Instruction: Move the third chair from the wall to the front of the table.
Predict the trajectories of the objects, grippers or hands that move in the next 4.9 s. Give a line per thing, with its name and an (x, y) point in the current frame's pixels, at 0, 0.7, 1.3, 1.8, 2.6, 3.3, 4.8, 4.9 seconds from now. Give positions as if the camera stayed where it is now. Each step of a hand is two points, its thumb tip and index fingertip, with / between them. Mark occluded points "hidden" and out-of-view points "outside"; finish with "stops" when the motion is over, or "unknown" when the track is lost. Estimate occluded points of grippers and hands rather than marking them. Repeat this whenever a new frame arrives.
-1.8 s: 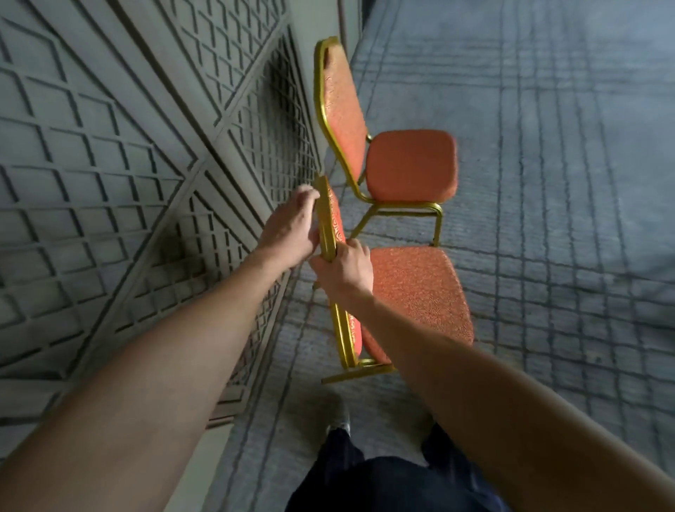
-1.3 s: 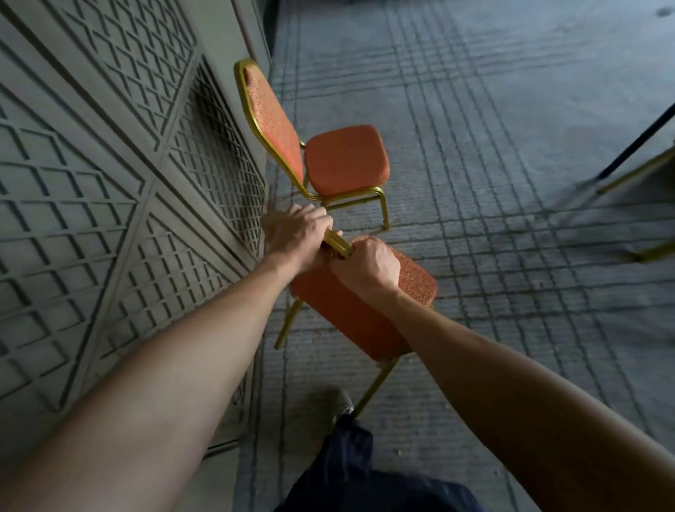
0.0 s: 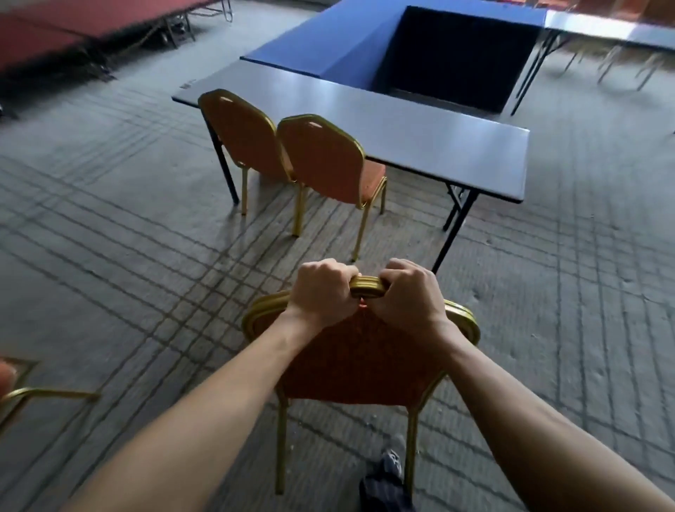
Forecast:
orange banquet chair with gold frame: (356, 359) (460, 209) (450, 171) (436, 192) (407, 291) stops
orange banquet chair with gold frame: (248, 139) (248, 139) (248, 139) (248, 139) (248, 139) (248, 139) (243, 121) (237, 119)
left hand: (354, 287)/(342, 290) (465, 160)/(458, 162) (448, 154)/(443, 152) (425, 201)/(424, 196) (395, 233)/(397, 229) (283, 133)/(286, 131) (224, 93)/(227, 96) (218, 91)/(220, 92)
right hand: (369, 291)/(384, 294) (472, 159)/(483, 168) (455, 158)/(466, 159) (432, 201)/(437, 202) (393, 228)/(401, 232) (288, 130)/(290, 131) (230, 99)/(235, 98) (223, 96)/(229, 96)

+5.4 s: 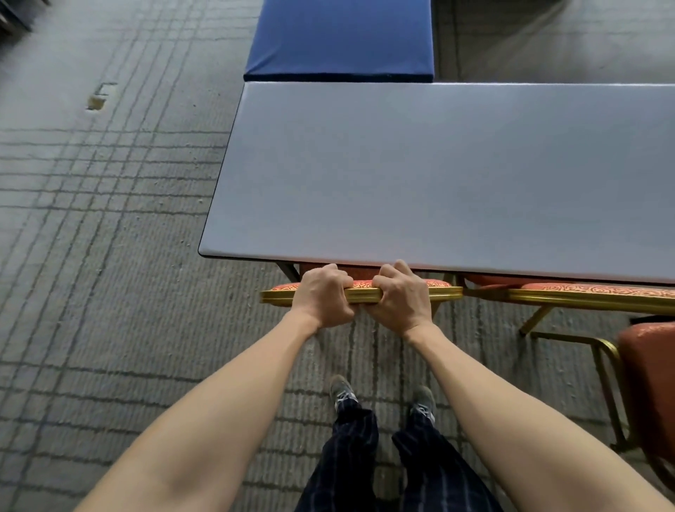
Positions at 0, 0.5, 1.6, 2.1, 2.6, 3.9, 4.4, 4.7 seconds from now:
orange banquet chair with gold frame: (361, 291) (357, 288) (336, 282) stops
orange banquet chair with gold frame: (575, 296) (575, 296) (589, 297) (581, 304) (539, 302) (532, 294) stops
left hand: (350, 305)/(344, 303) (348, 294)/(340, 292) outside outside (626, 324)/(629, 324) outside outside outside
right hand: (364, 293)/(378, 296) (363, 290)/(378, 289) outside outside (639, 312)/(653, 316) outside outside outside

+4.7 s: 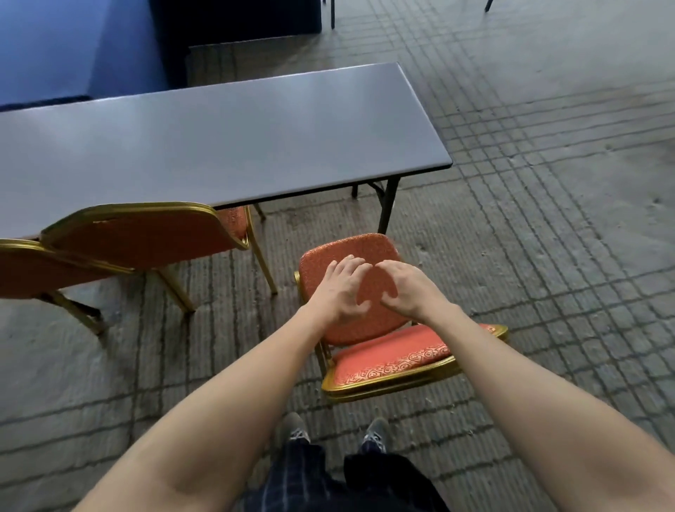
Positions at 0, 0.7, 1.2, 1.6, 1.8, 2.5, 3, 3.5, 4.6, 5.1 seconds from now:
orange banquet chair with gold frame: (374, 327) (366, 308) (363, 309) (356, 291) (355, 289) (336, 255) (318, 228) (318, 244) (321, 261) (323, 254)
left hand: (370, 300)/(367, 261) (424, 362)/(426, 362) (436, 381)/(423, 365) (408, 317)/(393, 315) (376, 275)/(367, 277) (329, 146)/(321, 150) (287, 97)/(281, 102) (304, 168)/(299, 169) (314, 243)/(323, 239) (307, 227)/(311, 231)
right hand: (384, 295)/(381, 265) (442, 354)/(439, 353) (440, 376)/(437, 361) (409, 317)/(430, 315) (391, 270)/(408, 275) (344, 140)/(362, 144) (300, 90)/(320, 96) (311, 158)/(321, 160) (326, 235)/(327, 232) (325, 220)/(325, 220)

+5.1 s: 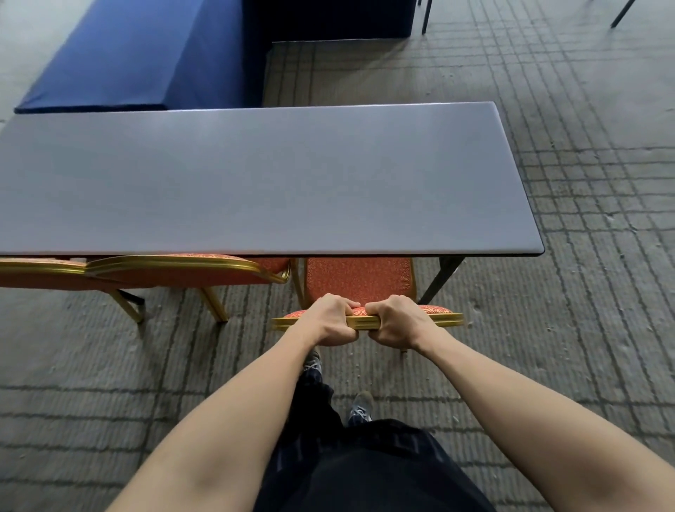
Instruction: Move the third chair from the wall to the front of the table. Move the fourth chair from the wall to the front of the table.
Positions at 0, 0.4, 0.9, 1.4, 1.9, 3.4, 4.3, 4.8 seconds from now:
orange banquet chair with gold frame: (364, 301) (357, 280) (357, 268) (363, 269) (358, 272) hidden hidden hidden
left hand: (350, 333)/(353, 336) (350, 280)/(349, 282) (353, 260)/(347, 262) (359, 259)/(353, 260) (348, 267)/(344, 254) outside unknown
right hand: (373, 328)/(373, 326) (365, 278)/(369, 278) (362, 264)/(369, 257) (371, 259)/(374, 256) (364, 266)/(367, 256) outside unknown

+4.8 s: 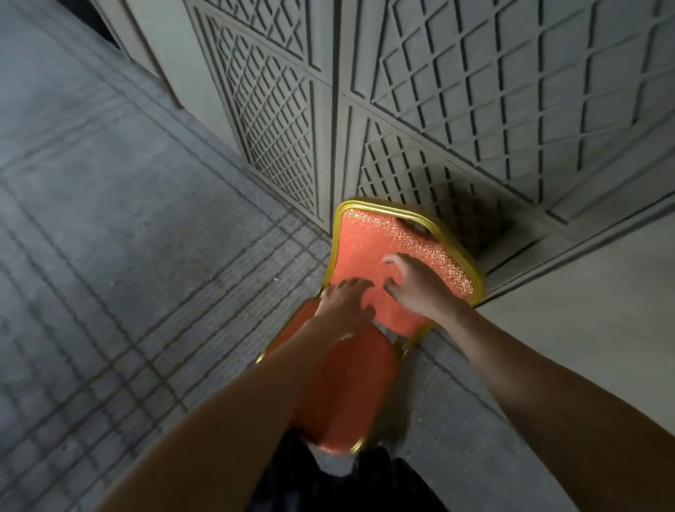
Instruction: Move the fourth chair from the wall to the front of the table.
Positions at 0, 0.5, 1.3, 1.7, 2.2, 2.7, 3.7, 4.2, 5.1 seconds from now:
orange banquet chair with gold frame: (369, 322) (369, 322) (354, 324) (340, 343) (302, 405) outside outside outside hidden
left hand: (371, 305)/(373, 282) (413, 285)/(401, 262) (455, 227)/(427, 235) (432, 261)/(422, 264) outside outside unknown
right hand: (384, 281)/(384, 262) (407, 264)/(396, 249) (431, 212)/(409, 221) (395, 240)/(384, 253) (298, 511)/outside outside unknown

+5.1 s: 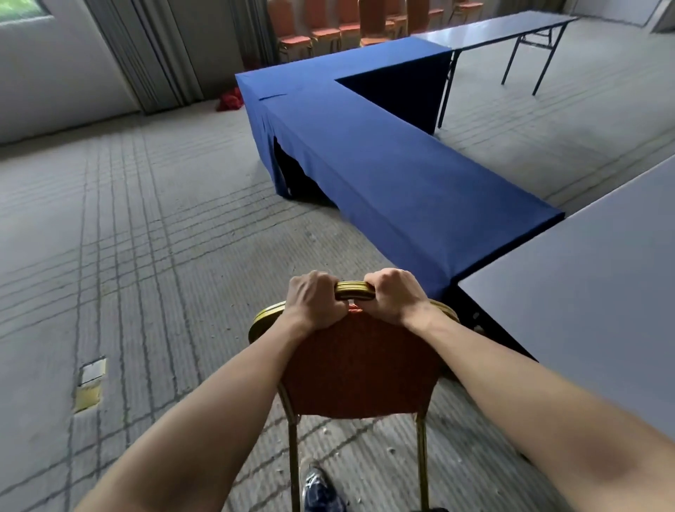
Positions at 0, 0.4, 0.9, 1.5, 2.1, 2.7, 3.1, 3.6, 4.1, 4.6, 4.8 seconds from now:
orange banquet chair with gold frame: (356, 364) (312, 270) (324, 201) (335, 172) (317, 183) (299, 196) (304, 201) (314, 197) (336, 189) (352, 193) (353, 189)
left hand: (344, 297)/(337, 293) (315, 217)/(309, 218) (334, 162)/(325, 162) (342, 167)/(338, 158) (309, 186)/(304, 180) (280, 206)/(284, 208) (283, 207)/(290, 207) (301, 204)/(301, 197) (328, 191)/(329, 186) (347, 193)/(346, 186) (348, 190)/(348, 182)
right hand: (355, 296)/(372, 294) (329, 217)/(340, 223) (340, 162)/(351, 169) (349, 162)/(355, 169) (306, 186)/(314, 192) (282, 209)/(286, 213) (283, 212)/(293, 218) (299, 204)/(305, 212) (331, 193)/(333, 199) (353, 200)/(357, 202) (352, 193)/(357, 194)

